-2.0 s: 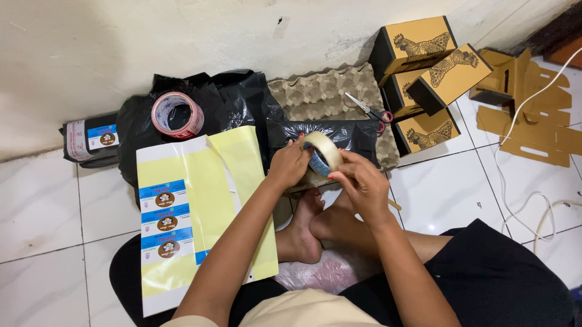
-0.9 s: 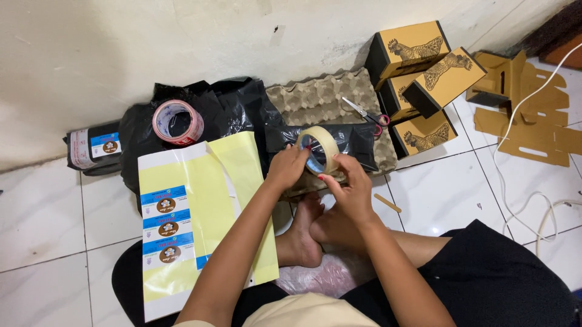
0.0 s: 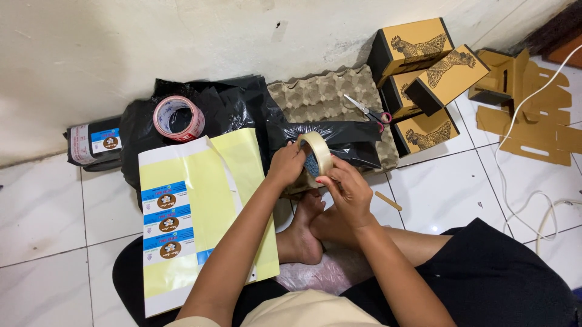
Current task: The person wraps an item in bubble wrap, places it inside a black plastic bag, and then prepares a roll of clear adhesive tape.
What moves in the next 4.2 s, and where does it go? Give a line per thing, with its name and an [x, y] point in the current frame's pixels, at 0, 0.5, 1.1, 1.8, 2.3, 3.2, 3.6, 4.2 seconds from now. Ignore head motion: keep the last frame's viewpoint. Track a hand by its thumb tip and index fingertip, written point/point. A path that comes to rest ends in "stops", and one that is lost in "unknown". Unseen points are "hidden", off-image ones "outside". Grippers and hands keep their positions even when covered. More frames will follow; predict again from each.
left hand: [304, 140]/[306, 147] [310, 146]/[309, 138] stops
right hand: [316, 178]/[325, 173] [313, 181]/[327, 158] [311, 182]/[322, 174] [309, 182]/[326, 159] [310, 181]/[324, 172] [313, 178]/[330, 157] [319, 179]/[327, 166] [318, 179]/[327, 163]

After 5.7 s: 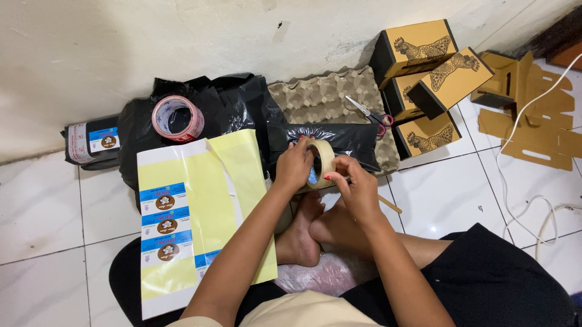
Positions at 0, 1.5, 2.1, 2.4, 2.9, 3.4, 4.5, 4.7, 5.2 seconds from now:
roll of clear adhesive tape: [319, 163] [327, 151] [319, 156] [319, 155] [321, 154] [320, 154] [322, 155] stops
right hand: [324, 174]/[334, 161] [325, 170]/[346, 145] [321, 174]/[325, 167] [319, 174]/[326, 162] [324, 171]/[327, 170] [324, 172]/[333, 161] [337, 165]/[337, 160] [342, 162]/[341, 162] [343, 162]/[344, 157]

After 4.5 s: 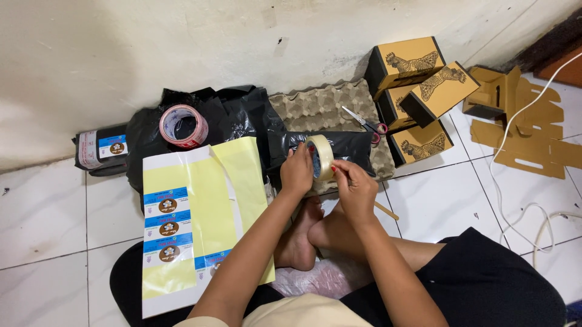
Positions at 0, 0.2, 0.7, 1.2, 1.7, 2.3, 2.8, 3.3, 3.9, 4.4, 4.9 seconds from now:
roll of clear adhesive tape: [319, 159] [322, 159] [322, 156] [320, 158] [319, 157] [319, 158] [319, 158] [321, 157] [303, 158] [294, 159] [292, 159]
left hand: [308, 151]/[306, 146] [310, 149]/[308, 149] [309, 149]/[306, 148] [308, 150]/[303, 145] [307, 150]/[304, 146] [307, 151]/[304, 147] [307, 148]/[305, 146] [307, 147]/[309, 132] [324, 185]/[316, 168] [317, 186]/[309, 171] [319, 187]/[311, 173]
right hand: [333, 167]/[333, 162] [338, 164]/[337, 164] [338, 164]/[339, 159] [336, 167]/[334, 161] [336, 167]/[335, 164] [333, 168]/[335, 161] [336, 170]/[331, 169] [337, 167]/[345, 152] [328, 168]/[328, 159] [325, 172]/[325, 172] [330, 167]/[328, 170]

